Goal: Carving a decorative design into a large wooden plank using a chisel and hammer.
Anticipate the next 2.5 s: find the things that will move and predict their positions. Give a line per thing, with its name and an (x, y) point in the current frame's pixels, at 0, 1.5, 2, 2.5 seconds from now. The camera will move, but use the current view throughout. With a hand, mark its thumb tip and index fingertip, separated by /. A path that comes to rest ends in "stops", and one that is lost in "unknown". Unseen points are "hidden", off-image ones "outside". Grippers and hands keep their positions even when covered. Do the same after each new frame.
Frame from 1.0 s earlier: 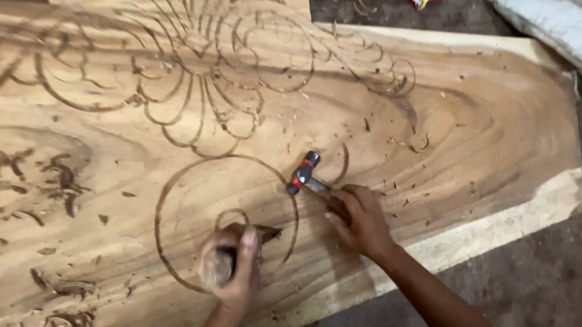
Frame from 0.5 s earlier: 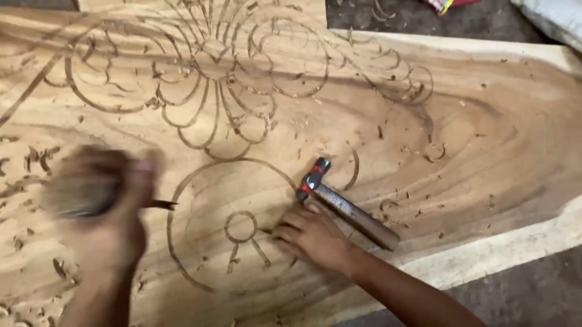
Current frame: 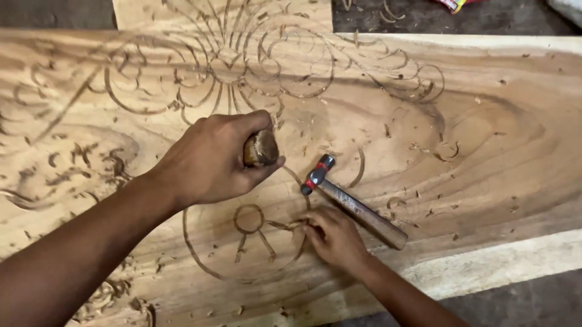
wooden-handled carving chisel: (261, 150) (391, 173) (384, 175) (401, 175)
hammer with red and black head: (350, 203) (413, 226) outside outside
left hand: (272, 166)/(268, 146) (412, 198)/(390, 191) (400, 203)/(378, 196) (403, 194)/(394, 190)
right hand: (305, 227)/(305, 218) (391, 252)/(399, 253) (537, 264)/(545, 272) outside

